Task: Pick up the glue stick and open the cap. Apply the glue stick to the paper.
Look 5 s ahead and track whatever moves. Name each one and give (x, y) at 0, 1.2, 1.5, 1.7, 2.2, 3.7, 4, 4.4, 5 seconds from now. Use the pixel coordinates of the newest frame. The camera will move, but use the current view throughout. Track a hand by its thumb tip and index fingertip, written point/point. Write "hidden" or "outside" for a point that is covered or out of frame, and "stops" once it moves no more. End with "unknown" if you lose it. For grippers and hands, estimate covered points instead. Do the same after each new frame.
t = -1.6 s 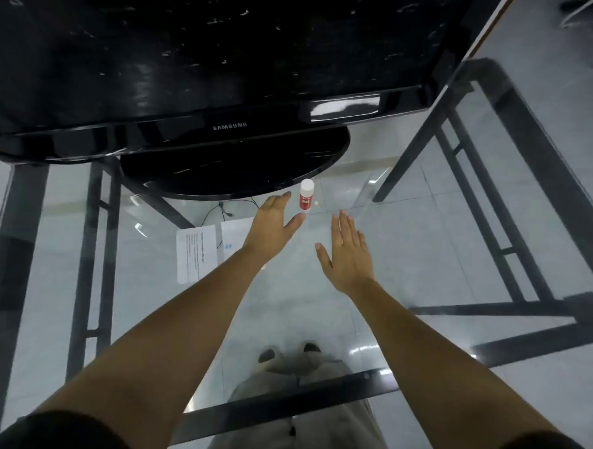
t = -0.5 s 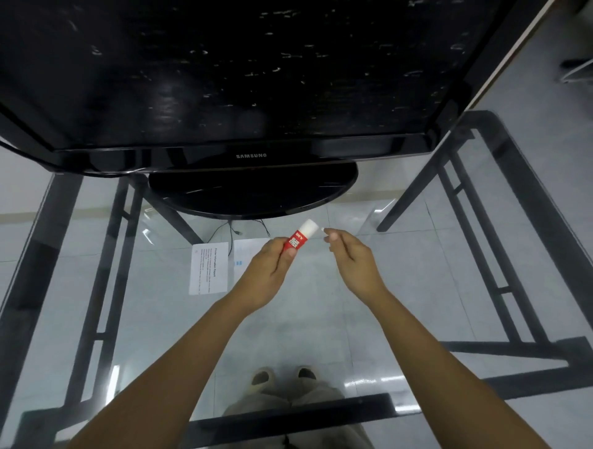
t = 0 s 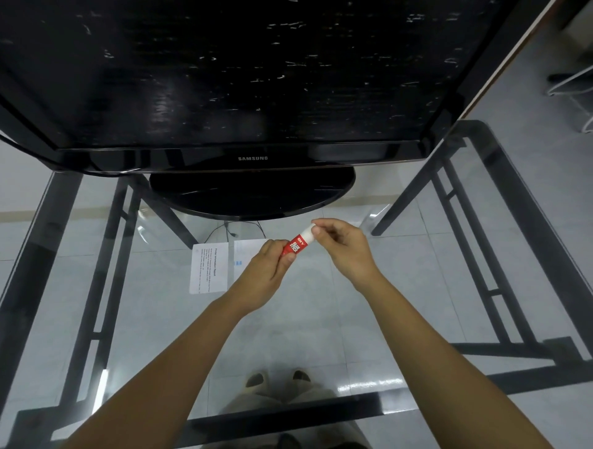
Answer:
red and white glue stick: (296, 243) (283, 241) (278, 236) (279, 227) (288, 227) (281, 224) (280, 222) (282, 221) (275, 215)
white glue stick cap: (310, 232) (323, 228) stops
left hand: (294, 253)/(293, 245) (279, 249)/(279, 243) (269, 243)/(275, 236) (275, 236)/(269, 227) (260, 229)/(278, 238) (251, 236)/(261, 235) (266, 252)/(254, 245) (251, 238)/(264, 232) (255, 243)/(253, 220)
right hand: (314, 229)/(311, 223) (325, 238)/(332, 217) (322, 228)/(325, 217) (302, 227)/(298, 224) (294, 216)/(289, 220) (285, 214)/(282, 213) (288, 211)/(283, 210) (286, 210)/(282, 210) (281, 206)/(275, 209)

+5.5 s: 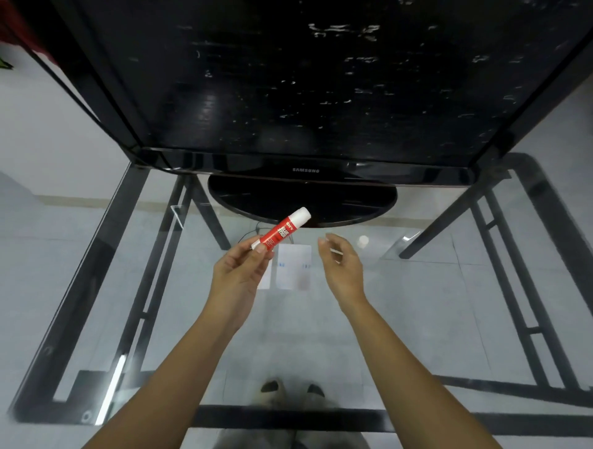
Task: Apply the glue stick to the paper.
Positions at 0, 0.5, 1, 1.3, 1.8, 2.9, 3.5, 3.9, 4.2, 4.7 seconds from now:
red and white glue stick: (281, 231) (250, 248) (269, 272) (270, 271) (271, 273) (295, 285) (298, 276) (291, 260) (299, 271) (301, 259)
white paper with blue marks: (294, 267) (289, 267) (307, 278) stops
left hand: (260, 247)/(264, 238) (231, 264)/(235, 255) (253, 274)/(256, 266) (251, 268)/(258, 263) (277, 274)/(276, 267) (301, 295)/(299, 285) (302, 286)/(299, 277) (297, 270)/(295, 259) (303, 279)/(301, 269) (305, 272)/(302, 262)
right hand: (316, 244)/(324, 237) (286, 282)/(303, 259) (305, 291)/(317, 270) (307, 292)/(319, 271) (314, 294)/(316, 266) stops

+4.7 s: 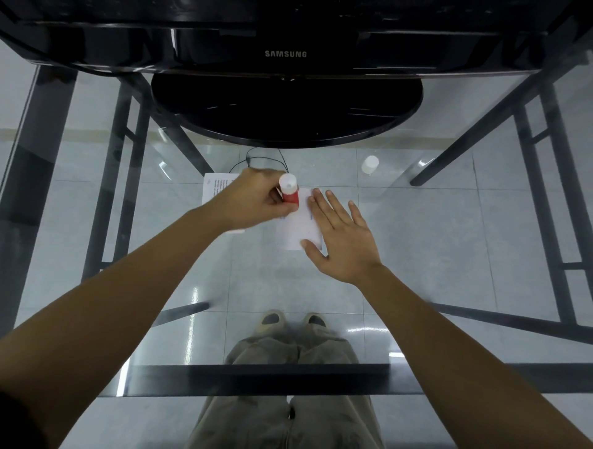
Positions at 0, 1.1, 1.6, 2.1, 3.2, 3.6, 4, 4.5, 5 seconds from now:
red and white glue stick: (289, 190) (288, 174) (297, 190) (296, 182) (313, 169) (305, 159) (299, 224) (302, 219) (310, 223)
left hand: (295, 207)/(291, 194) (297, 195)/(293, 182) (304, 206)/(301, 193) (304, 200)/(301, 186) (318, 185)/(314, 173) (311, 175)/(308, 163) (304, 240)/(308, 224) (307, 236)/(310, 223) (315, 236)/(318, 225)
right hand: (305, 238)/(314, 197) (303, 241)/(322, 194) (302, 241)/(324, 193) (304, 241)/(316, 219) (306, 243)/(318, 223) (321, 241)/(319, 220) (319, 241)/(317, 221) (321, 240)/(316, 216) (321, 242)/(318, 215)

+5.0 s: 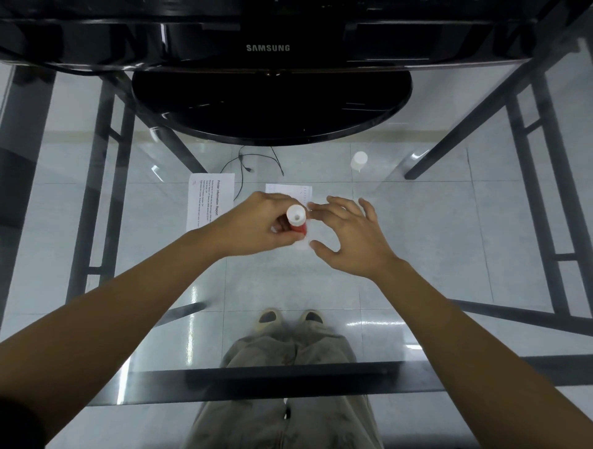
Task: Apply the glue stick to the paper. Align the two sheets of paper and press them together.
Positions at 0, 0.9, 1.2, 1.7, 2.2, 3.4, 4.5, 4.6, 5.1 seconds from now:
red and white glue stick: (297, 221) (289, 218) (253, 185) (257, 212) (332, 147) (340, 151) stops
white paper with blue marks: (290, 204) (290, 204) (290, 204) (290, 204) (290, 204) (269, 223) (241, 219) (244, 216) (296, 205)
white paper with black text: (210, 200) (210, 200) (210, 200) (210, 200) (210, 200) (195, 207) (183, 205) (183, 206) (261, 213)
left hand: (303, 235)/(306, 223) (293, 234)/(296, 219) (269, 198)/(263, 183) (255, 209)/(244, 220) (336, 165)/(333, 143) (206, 225)/(199, 207) (202, 226)/(178, 193) (202, 227)/(182, 193) (263, 234)/(253, 204)
right hand: (311, 240)/(307, 213) (306, 240)/(306, 213) (306, 242)/(306, 214) (306, 238)/(309, 206) (337, 223)/(359, 188) (289, 233)/(325, 215) (287, 232)/(300, 214) (294, 230)/(305, 210) (332, 231)/(339, 213)

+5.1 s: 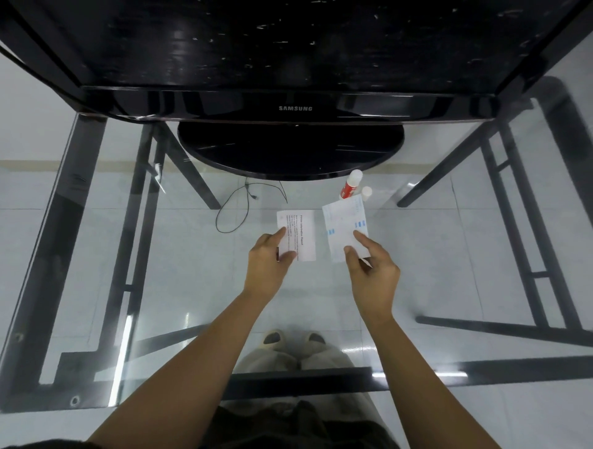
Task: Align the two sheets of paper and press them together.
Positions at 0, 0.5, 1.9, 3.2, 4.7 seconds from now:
white paper with blue marks: (347, 228) (350, 227) (304, 244) (302, 234) (303, 236)
white paper with black text: (296, 235) (302, 234) (300, 213) hidden hidden
left hand: (291, 253)/(282, 228) (296, 249)/(284, 228) (288, 231)/(287, 226) (285, 220)/(280, 211) (285, 228)/(282, 219)
right hand: (350, 251)/(355, 236) (353, 250)/(363, 232) (320, 224)/(321, 222) (320, 217)/(323, 214) (319, 219)/(320, 213)

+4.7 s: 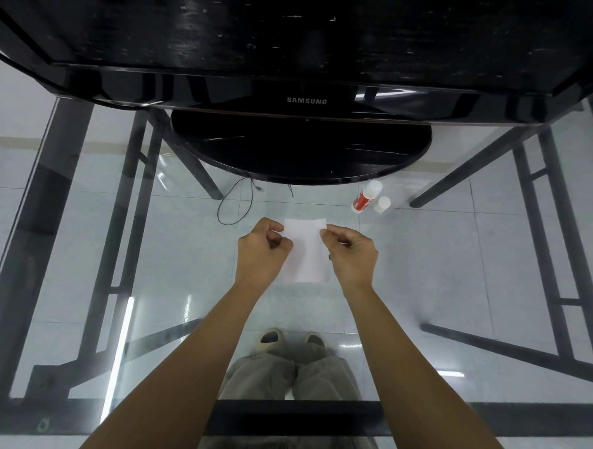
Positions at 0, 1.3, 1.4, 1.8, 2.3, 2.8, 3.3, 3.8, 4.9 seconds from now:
left hand: (284, 240)/(282, 230) (285, 240)/(282, 231) (285, 240)/(281, 231) (285, 240)/(281, 230) (286, 244)/(280, 223) (292, 254)/(284, 224) (300, 302)/(290, 264) (294, 294)/(286, 255) (292, 262)/(286, 226)
right hand: (324, 232)/(325, 225) (326, 231)/(329, 227) (325, 230)/(330, 226) (323, 238)/(329, 215) (308, 254)/(316, 221) (316, 257)/(320, 224) stops

